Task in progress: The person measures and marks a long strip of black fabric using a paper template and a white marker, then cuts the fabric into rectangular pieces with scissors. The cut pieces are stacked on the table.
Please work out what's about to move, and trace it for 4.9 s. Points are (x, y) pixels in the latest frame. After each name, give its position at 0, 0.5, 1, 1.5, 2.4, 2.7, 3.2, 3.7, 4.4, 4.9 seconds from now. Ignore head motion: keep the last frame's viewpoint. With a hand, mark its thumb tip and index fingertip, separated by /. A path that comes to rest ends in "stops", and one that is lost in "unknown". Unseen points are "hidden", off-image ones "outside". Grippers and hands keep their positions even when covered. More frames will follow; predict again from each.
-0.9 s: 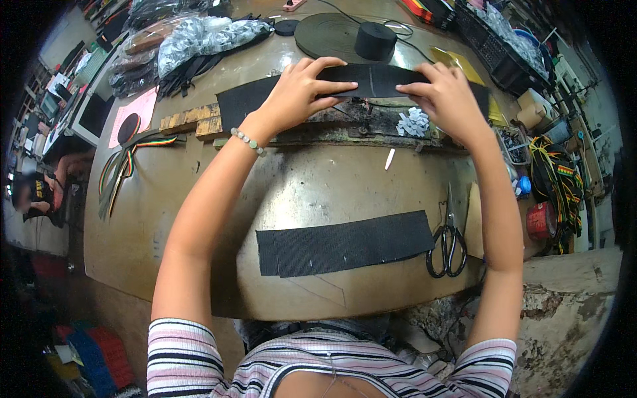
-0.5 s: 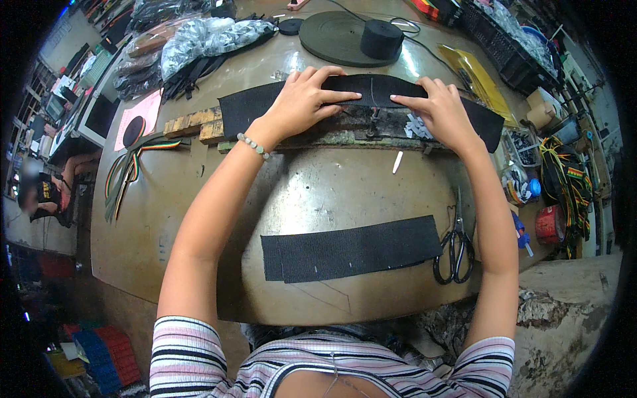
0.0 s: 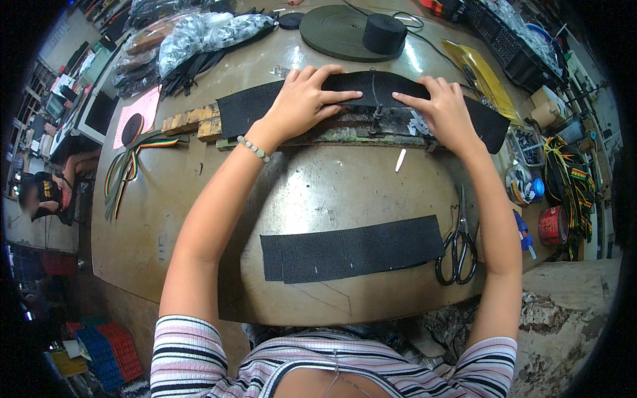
black fabric strip section: (294, 100) (294, 102) (293, 102) (296, 105) (289, 111) (287, 105) (286, 110) (260, 197) (253, 193) (240, 210)
black fabric strip section: (445, 107) (442, 112) (443, 111) (442, 118) (440, 132) (432, 136) (442, 138) (464, 113) (255, 191) (241, 209)
left hand: (336, 107)/(361, 95) (336, 108)/(362, 97) (341, 108)/(361, 97) (333, 107)/(353, 86) (332, 115)/(331, 102) (341, 115)/(340, 106) (346, 113)/(346, 103) (330, 182)/(324, 142) (231, 185)/(212, 169) (216, 197)/(210, 187)
right hand: (424, 107)/(394, 93) (425, 107)/(395, 97) (424, 108)/(394, 97) (427, 112)/(396, 90) (434, 132)/(401, 108) (438, 131)/(410, 107) (441, 134)/(419, 109) (451, 115)/(425, 73) (262, 198)/(243, 161) (358, 169)/(341, 159)

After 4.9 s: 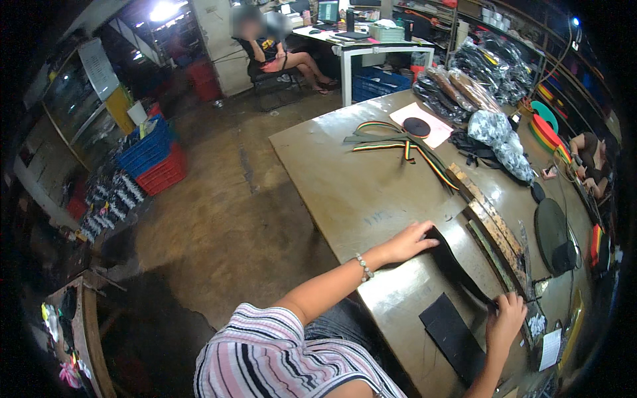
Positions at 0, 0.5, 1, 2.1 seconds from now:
black fabric strip section: (460, 271) (469, 278) stops
black fabric strip section: (461, 271) (470, 278) stops
stack of marked black fabric rectangles: (454, 338) (454, 338) (457, 345) (435, 308)
left hand: (438, 242)/(435, 231) (455, 251)/(455, 217) (425, 350)/(462, 317) (419, 269)/(424, 229)
right hand: (497, 314)/(499, 301) (504, 318)/(517, 309) (463, 370)/(484, 365) (467, 337)/(484, 330)

